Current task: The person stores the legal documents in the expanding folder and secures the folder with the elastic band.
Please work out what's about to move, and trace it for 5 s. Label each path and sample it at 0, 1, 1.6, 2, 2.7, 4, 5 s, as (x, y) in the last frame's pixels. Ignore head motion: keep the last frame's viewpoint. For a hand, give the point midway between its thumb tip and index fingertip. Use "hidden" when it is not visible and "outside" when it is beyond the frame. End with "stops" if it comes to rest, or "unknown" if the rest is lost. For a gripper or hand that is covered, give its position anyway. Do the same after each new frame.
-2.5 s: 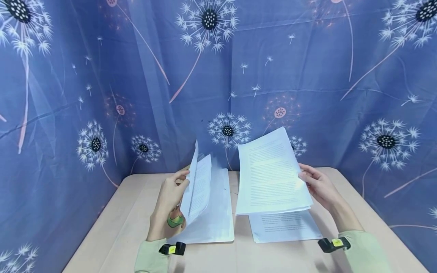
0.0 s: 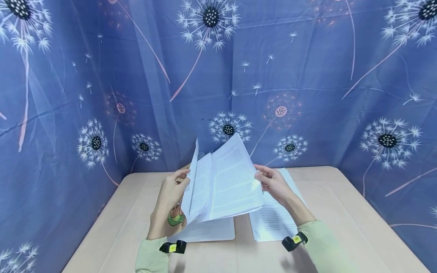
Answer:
printed white document: (231, 180) (221, 185) (217, 188) (214, 190) (211, 193) hidden hidden
right hand: (256, 169) (243, 174) (234, 177) (230, 179) (218, 189) (239, 185) (269, 186)

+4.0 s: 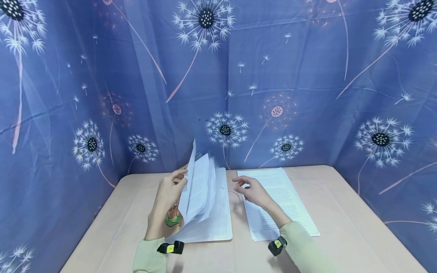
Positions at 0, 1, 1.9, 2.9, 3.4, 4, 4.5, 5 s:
right hand: (236, 185) (266, 186) (286, 191) (297, 195) (297, 197) (301, 195) (301, 197) (298, 194)

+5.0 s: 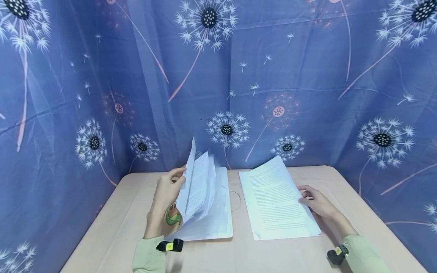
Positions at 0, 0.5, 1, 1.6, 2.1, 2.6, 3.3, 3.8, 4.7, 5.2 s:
printed white document: (275, 197) (276, 192) (279, 187) (276, 182) (271, 179) (263, 177) (253, 178) (248, 176) (240, 179) (233, 181)
right hand: (300, 194) (303, 189) (305, 187) (303, 183) (298, 179) (290, 178) (281, 177) (277, 176) (266, 177) (258, 179)

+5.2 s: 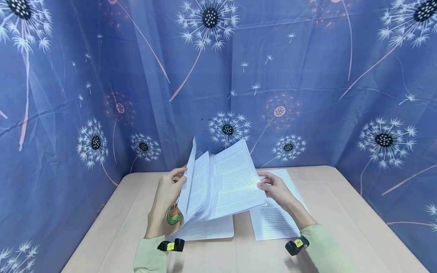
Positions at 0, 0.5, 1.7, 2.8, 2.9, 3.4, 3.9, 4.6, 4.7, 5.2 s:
printed white document: (234, 181) (228, 184) (220, 190) (215, 194) (215, 194) (213, 194) hidden hidden hidden hidden
right hand: (259, 179) (254, 180) (237, 187) (223, 193) (222, 193) (219, 194) (221, 192) (236, 193) (239, 193) (253, 192)

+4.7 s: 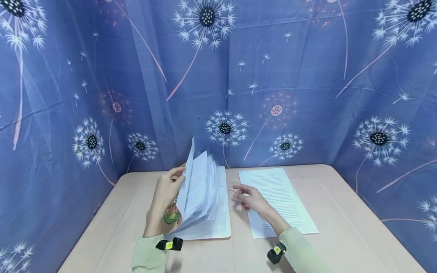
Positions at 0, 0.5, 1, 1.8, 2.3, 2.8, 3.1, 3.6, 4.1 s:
right hand: (236, 192) (250, 191) (258, 191) (274, 192) (282, 193) (292, 194) (295, 196) stops

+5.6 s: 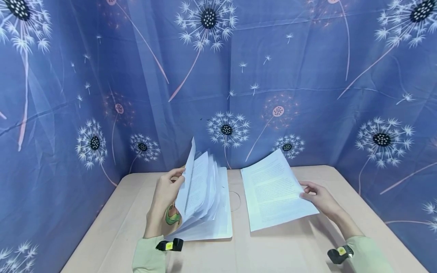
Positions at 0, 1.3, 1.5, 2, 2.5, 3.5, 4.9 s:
printed white document: (274, 191) (263, 183) (260, 184) (253, 185) (248, 183) (238, 181) (228, 186)
right hand: (301, 188) (289, 183) (286, 182) (280, 182) (274, 179) (263, 178) (251, 182)

